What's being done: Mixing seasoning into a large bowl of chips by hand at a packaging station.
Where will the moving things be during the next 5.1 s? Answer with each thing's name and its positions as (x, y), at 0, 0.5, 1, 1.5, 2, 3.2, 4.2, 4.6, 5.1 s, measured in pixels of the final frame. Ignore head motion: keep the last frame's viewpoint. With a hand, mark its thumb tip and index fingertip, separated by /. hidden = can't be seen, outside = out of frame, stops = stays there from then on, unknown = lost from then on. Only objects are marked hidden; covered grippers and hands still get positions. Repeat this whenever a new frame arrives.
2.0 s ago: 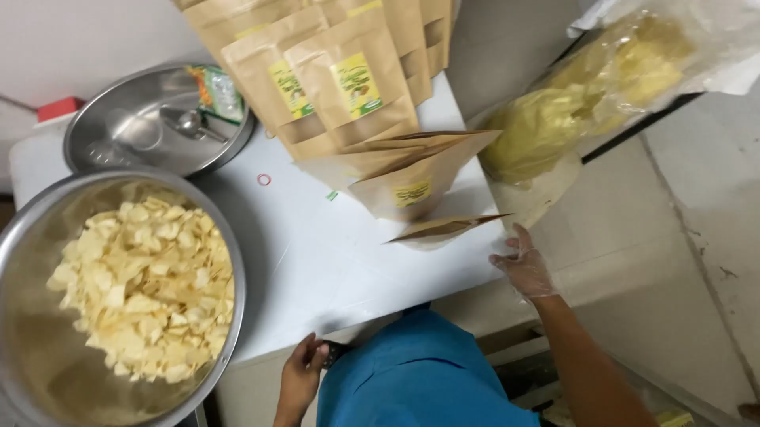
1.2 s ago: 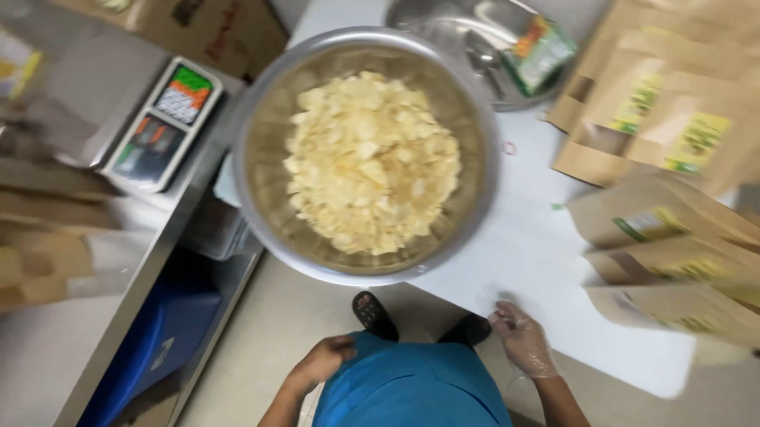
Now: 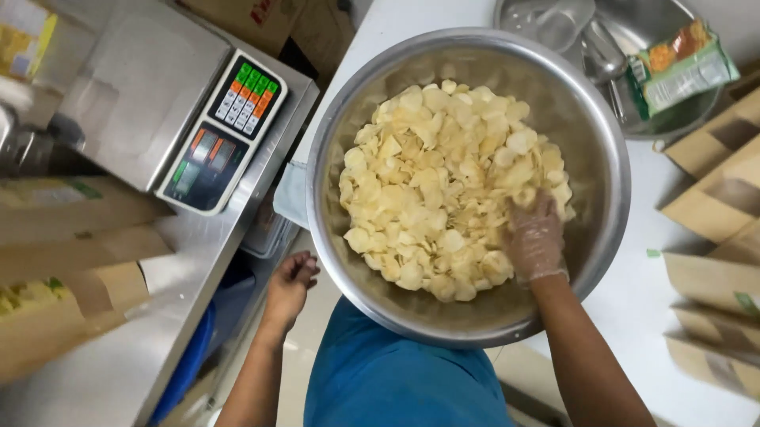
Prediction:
large steel mixing bowl: (468, 187) (462, 188) (498, 270) (565, 242) (544, 271) (522, 271) (494, 267) (572, 186) (502, 229)
pile of pale yellow chips: (451, 190) (448, 188) (471, 264) (554, 224) (519, 286) (482, 289) (472, 244) (575, 194) (482, 239)
left hand: (311, 259)/(312, 256) (302, 175)/(311, 193) (334, 209)/(343, 227) (287, 201)/(293, 230) (384, 117)/(370, 148) (344, 137)/(344, 154) (327, 149)/(326, 165) (283, 200)/(301, 209) (329, 185)/(321, 213)
right hand: (497, 232)/(504, 201) (616, 237)/(621, 224) (674, 301)/(638, 321) outside (703, 375)/(689, 374) (694, 370)/(666, 376) (661, 347)/(652, 346) outside/(749, 329) (656, 304)/(636, 330)

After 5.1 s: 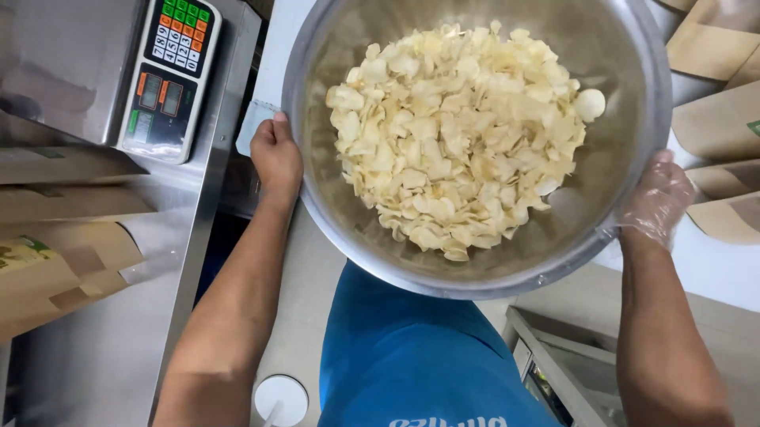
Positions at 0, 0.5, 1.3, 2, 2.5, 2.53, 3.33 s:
large steel mixing bowl: (475, 119) (472, 114) (468, 103) (479, 126) (472, 122) (471, 123) (480, 128)
left hand: (277, 114)/(278, 146) (297, 126)/(286, 117) (297, 122)/(293, 118) (302, 129)/(306, 119) (306, 129)/(302, 125) (307, 129)/(302, 124) (329, 305)/(340, 318)
right hand: (668, 150)/(653, 187) (653, 137)/(639, 166) (657, 132)/(637, 166) (653, 142)/(637, 179) (593, 138)/(609, 124) (567, 143)/(580, 132) (477, 130)/(492, 100)

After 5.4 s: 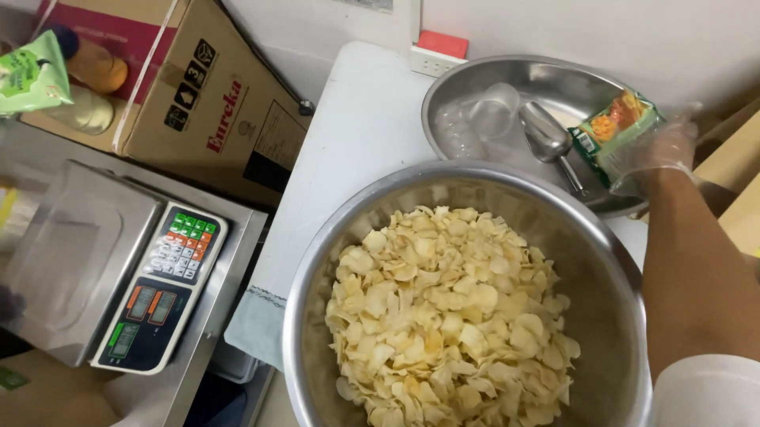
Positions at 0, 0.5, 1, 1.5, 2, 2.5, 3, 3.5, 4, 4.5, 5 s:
green sour cream and onion seasoning packet: (617, 136) (632, 133) outside (356, 392) (341, 378) (327, 405) outside outside outside (243, 370) (266, 374)
right hand: (607, 174)/(707, 108) (685, 143)/(673, 150) outside/(478, 416) outside outside/(403, 418) outside (443, 343)/(431, 320) (452, 337)/(434, 320) (456, 315)/(439, 306) (436, 307)/(419, 298) (486, 356)/(476, 343)

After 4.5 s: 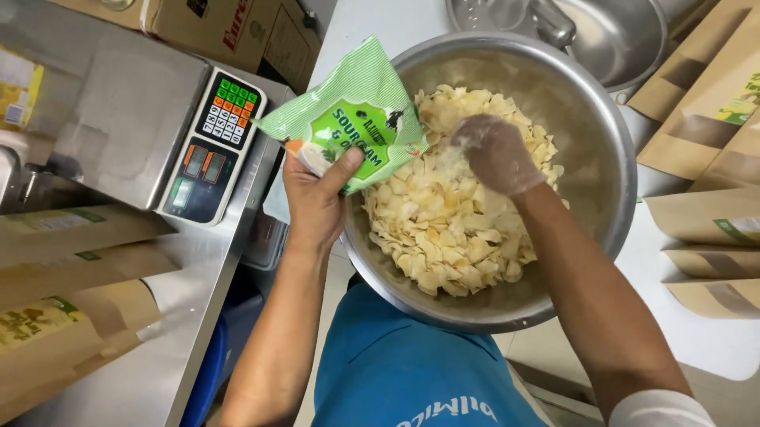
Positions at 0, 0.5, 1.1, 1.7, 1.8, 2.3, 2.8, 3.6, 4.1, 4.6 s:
green sour cream and onion seasoning packet: (349, 122) (349, 160) (478, 200) (348, 150) (347, 152) (395, 157) (458, 177) (361, 111) (349, 140) (307, 192)
left hand: (364, 145)/(331, 122) (335, 173)/(343, 148) (464, 216)/(457, 181) (372, 165)/(346, 144) (361, 166)/(341, 148) (414, 181)/(389, 158) (446, 195)/(438, 164) (377, 133)/(347, 112) (368, 155)/(342, 136) (297, 197)/(313, 180)
right hand: (465, 148)/(451, 141) (500, 198)/(491, 193) (490, 187)/(479, 183) (466, 236)/(461, 240) (522, 242)/(506, 213) (516, 179)/(501, 179) (487, 172)/(465, 179) (448, 115)/(454, 109) (539, 147)/(546, 144) (501, 170)/(491, 176)

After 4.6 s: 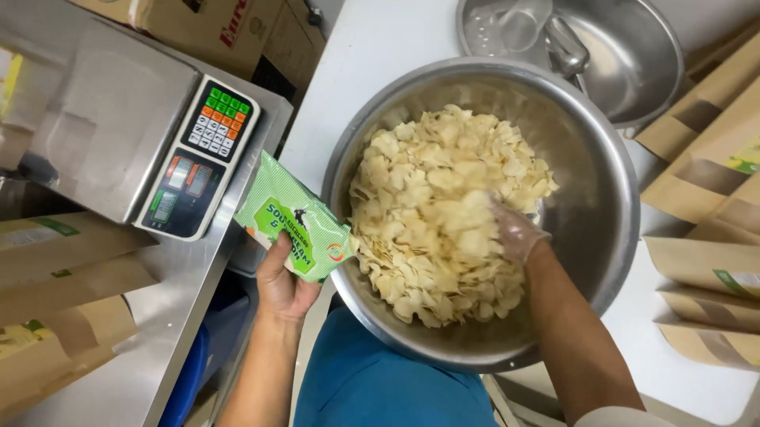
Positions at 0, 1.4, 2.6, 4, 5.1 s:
pile of pale yellow chips: (446, 213) (506, 267) (506, 267) (476, 219) (485, 219)
green sour cream and onion seasoning packet: (293, 222) (426, 239) (459, 235) (302, 223) (384, 212)
left hand: (282, 228)/(301, 208) (452, 282)/(430, 225) (466, 270)/(454, 243) (334, 243)/(308, 215) (400, 242)/(380, 215)
right hand: (500, 198)/(490, 202) (469, 278)/(477, 248) (526, 232)/(521, 225) (457, 257)/(469, 224) (419, 235)/(413, 218)

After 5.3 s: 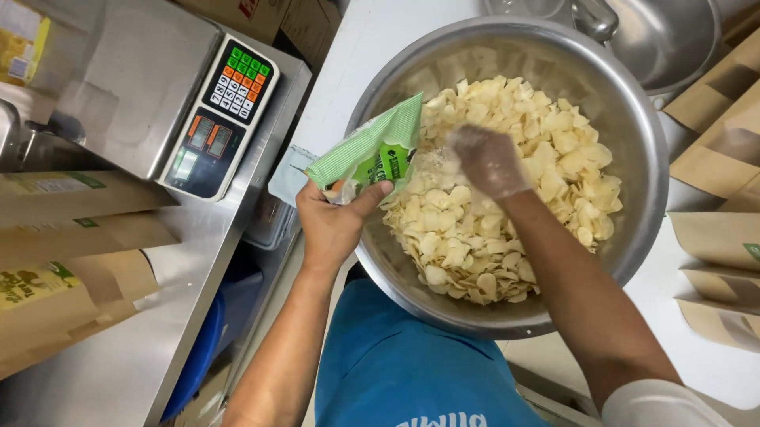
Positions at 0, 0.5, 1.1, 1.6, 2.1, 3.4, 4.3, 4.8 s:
pile of pale yellow chips: (501, 187) (501, 187) (495, 189) (499, 195) (499, 195) (489, 198) (464, 193) (464, 187)
green sour cream and onion seasoning packet: (372, 154) (344, 164) (319, 167) (368, 155) (459, 186) (344, 164) (342, 175) (327, 188)
left hand: (399, 185)/(372, 157) (372, 192)/(348, 169) (341, 183)/(322, 162) (396, 182)/(374, 152) (448, 198)/(441, 172) (374, 190)/(349, 167) (377, 198)/(351, 178) (357, 208)/(333, 191)
right hand: (453, 150)/(449, 143) (512, 125)/(513, 125) (431, 194)/(408, 165) (489, 208)/(496, 188) (473, 182)/(462, 175) (554, 125)/(560, 119) (518, 185)/(515, 181) (476, 196)/(487, 200)

